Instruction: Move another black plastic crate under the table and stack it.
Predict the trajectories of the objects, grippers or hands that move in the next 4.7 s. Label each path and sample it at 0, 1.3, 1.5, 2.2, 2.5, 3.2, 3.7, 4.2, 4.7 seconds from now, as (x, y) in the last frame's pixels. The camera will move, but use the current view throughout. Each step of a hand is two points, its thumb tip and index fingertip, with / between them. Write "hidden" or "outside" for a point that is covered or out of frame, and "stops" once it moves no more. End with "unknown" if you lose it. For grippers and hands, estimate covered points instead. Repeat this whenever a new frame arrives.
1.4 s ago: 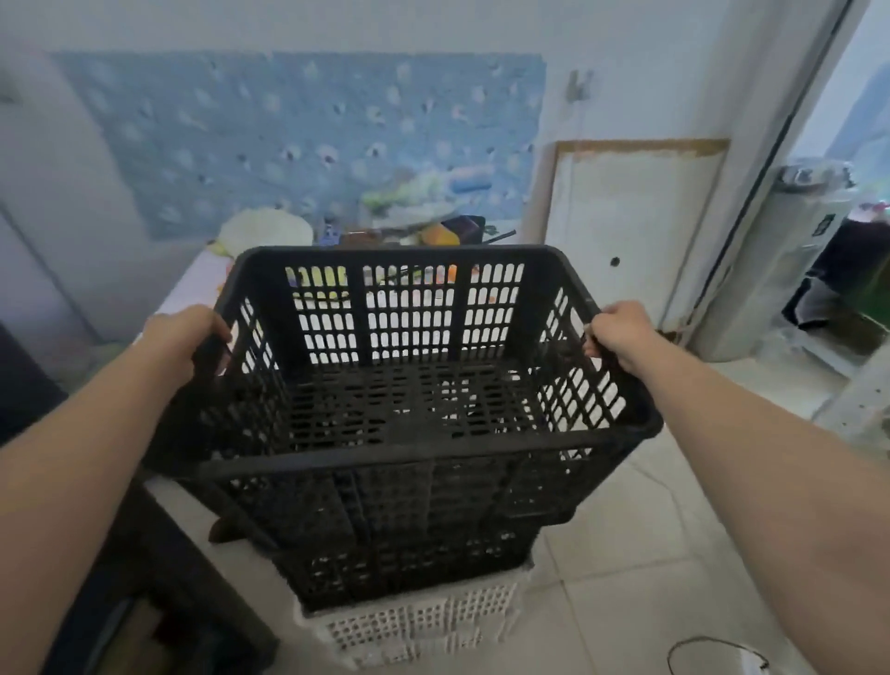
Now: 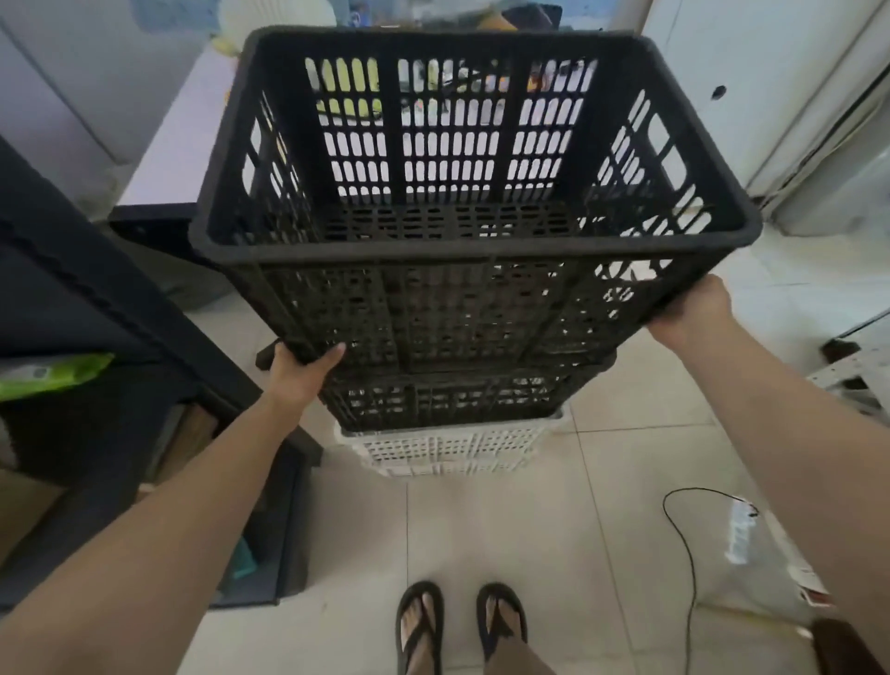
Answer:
black plastic crate: (459, 223) (455, 211) (450, 215) (448, 223) (448, 227) (455, 252) (452, 259) (451, 265) (454, 269)
black plastic crate: (448, 397) (467, 387) (464, 389) (461, 388) (462, 390) (461, 392) (462, 394) (462, 401) (461, 404)
left hand: (346, 346)/(313, 335) (363, 386)/(298, 346) (358, 383)/(301, 344) (359, 376)/(301, 358) (360, 377)/(297, 356) (365, 388)/(335, 368) (357, 387)/(336, 360) (359, 396)/(336, 365) (365, 417)/(327, 388)
right hand: (679, 274)/(656, 251) (566, 379)/(600, 326) (559, 371)/(602, 319) (561, 367)/(597, 343) (561, 366)/(602, 348) (553, 374)/(559, 351) (553, 373)/(562, 350) (562, 380)/(569, 355) (557, 379)/(575, 361)

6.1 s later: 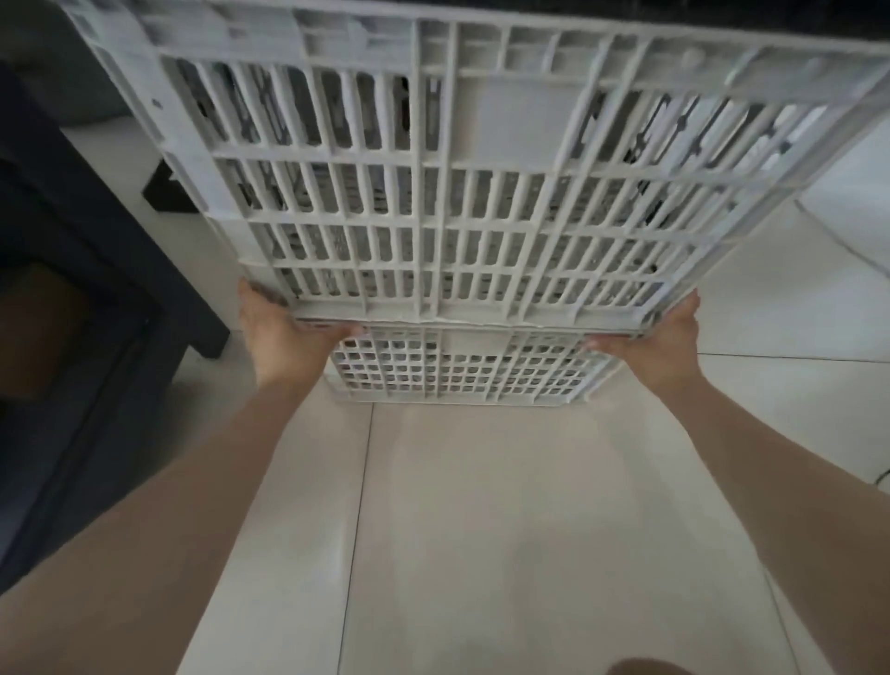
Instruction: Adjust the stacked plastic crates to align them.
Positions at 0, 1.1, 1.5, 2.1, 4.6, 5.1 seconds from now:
white slotted plastic crate: (466, 174) (483, 184) (481, 183) (476, 180) hidden hidden
left hand: (366, 320)/(265, 281) (343, 281)/(278, 290) (340, 272)/(269, 291) (366, 324)/(263, 292) unknown
right hand: (579, 331)/(658, 289) (648, 282)/(654, 294) (645, 283)/(659, 303) (581, 333)/(670, 290) unknown

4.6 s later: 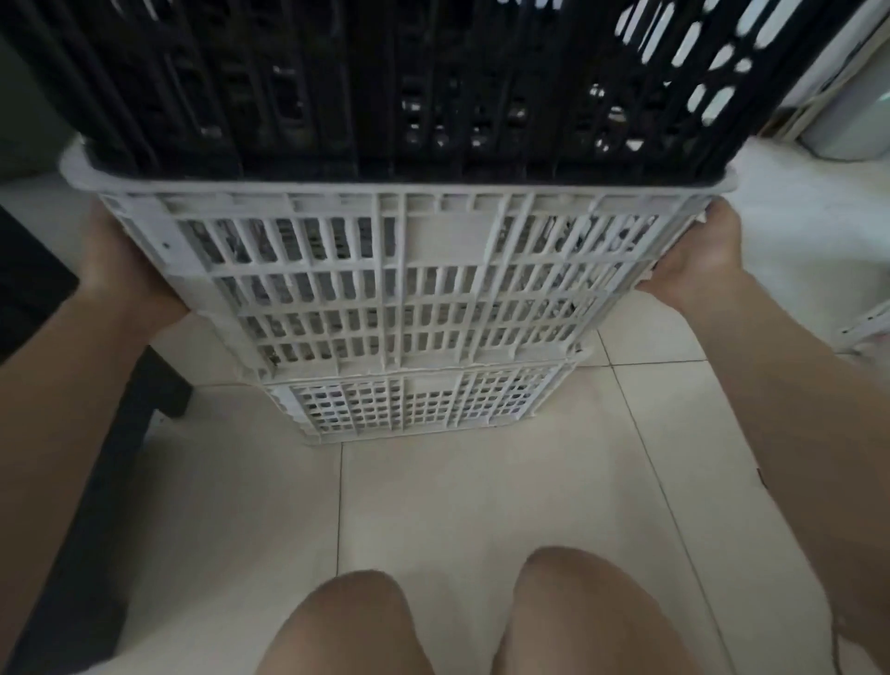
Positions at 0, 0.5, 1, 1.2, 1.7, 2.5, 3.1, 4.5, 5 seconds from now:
black plastic crate: hidden hidden (409, 27) (408, 39) (413, 25) (418, 76) (430, 95) (457, 115) (454, 119)
white slotted plastic crate: hidden hidden (420, 279) (423, 277) (437, 276) (441, 262) (455, 263) (448, 253) (441, 246)
white square-grid plastic crate: (424, 404) (424, 404) (424, 404) (424, 404) (424, 404) (424, 404) (424, 404) (431, 381) (431, 380)

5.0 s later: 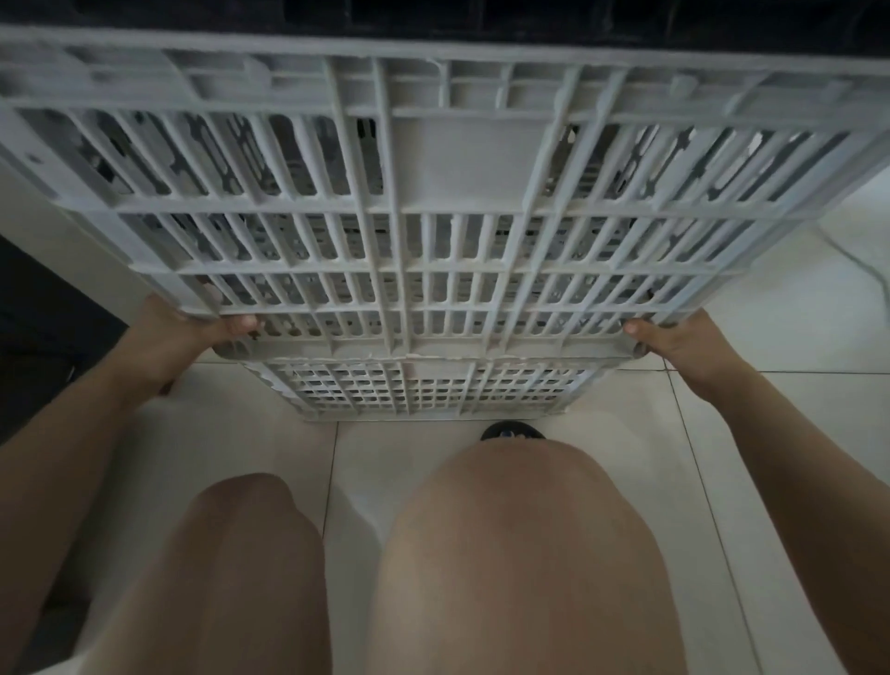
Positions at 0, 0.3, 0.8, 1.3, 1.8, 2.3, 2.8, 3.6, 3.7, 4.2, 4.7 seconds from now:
black plastic crate: (473, 18) (473, 20) (445, 11) (418, 11) (421, 7) (436, 4) (438, 1) outside outside outside outside
white slotted plastic crate: (448, 216) (437, 210) (436, 209) (429, 213) (427, 212) (432, 212) (435, 208) (433, 211) (435, 210) (430, 213) (426, 174)
white square-grid plastic crate: (434, 385) (433, 385) (429, 385) (422, 386) (416, 381) (420, 381) (418, 387) (417, 390) (417, 390) (417, 388) (418, 350)
left hand: (255, 320)/(253, 316) (257, 311)/(238, 292) (267, 352)/(236, 357) (263, 349)/(232, 355) (266, 327)/(251, 322) (261, 332)/(249, 326) (275, 359)/(217, 331) (281, 355)/(219, 310) (277, 353)/(220, 314) (372, 376)/(241, 327) (377, 310)/(255, 288)
right hand: (625, 321)/(622, 317) (616, 331)/(612, 325) (593, 350)/(599, 294) (588, 355)/(604, 306) (585, 347)/(593, 303) (585, 346)/(599, 301) (583, 362)/(631, 297) (584, 358)/(639, 312) (585, 357)/(641, 320) (480, 390)/(608, 340) (470, 315)/(590, 296)

